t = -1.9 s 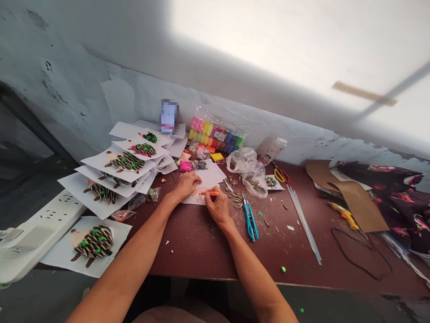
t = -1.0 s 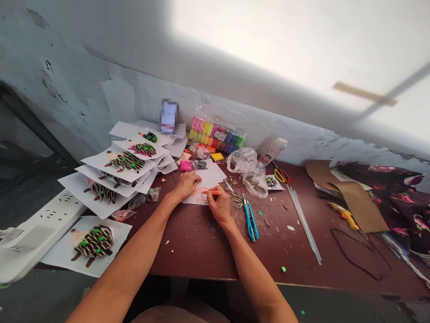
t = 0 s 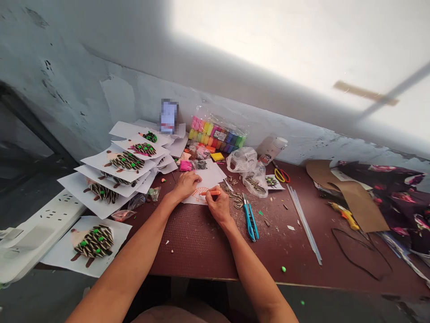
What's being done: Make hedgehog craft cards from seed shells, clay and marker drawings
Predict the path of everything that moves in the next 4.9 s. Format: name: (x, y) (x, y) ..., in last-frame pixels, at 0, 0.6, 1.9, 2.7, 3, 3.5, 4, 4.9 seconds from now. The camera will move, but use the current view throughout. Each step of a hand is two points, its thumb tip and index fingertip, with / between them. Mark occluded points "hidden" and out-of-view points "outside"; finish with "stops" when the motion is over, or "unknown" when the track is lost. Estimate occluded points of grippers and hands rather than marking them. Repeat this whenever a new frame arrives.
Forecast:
orange marker: (210, 193) (219, 189) (216, 190) (215, 190) (214, 191) (213, 192) (217, 190) (216, 190)
right hand: (208, 191)/(208, 197) (216, 187)/(215, 192) (213, 188)/(211, 193) (213, 188)/(211, 193) (212, 189)/(209, 194) (211, 190)/(209, 194) (215, 188)/(212, 193) (214, 189)/(212, 193)

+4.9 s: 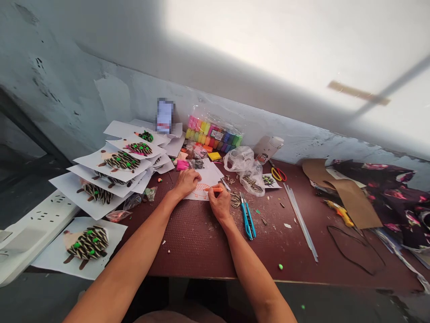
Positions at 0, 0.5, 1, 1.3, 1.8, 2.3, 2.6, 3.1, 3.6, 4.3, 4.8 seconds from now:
right hand: (211, 188)/(210, 192) (213, 187)/(212, 192) (214, 187)/(211, 191) (214, 186)/(212, 191) (213, 187)/(211, 192) (217, 186)/(217, 191) stops

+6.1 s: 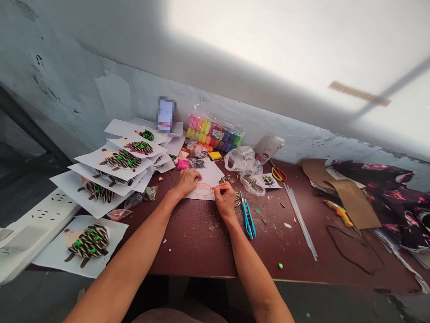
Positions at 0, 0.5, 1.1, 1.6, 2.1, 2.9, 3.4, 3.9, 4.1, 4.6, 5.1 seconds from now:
orange marker: (219, 188) (219, 187) (219, 188) (210, 190) (206, 191) (207, 191) (207, 192) (205, 192) (205, 192) (210, 191) (209, 191)
right hand: (217, 186)/(217, 191) (217, 186)/(217, 191) (218, 186)/(217, 191) (207, 189)/(203, 193) (204, 190)/(202, 193) (204, 190)/(202, 194) (205, 190)/(203, 194) (202, 190)/(201, 194) (203, 190)/(201, 195) stops

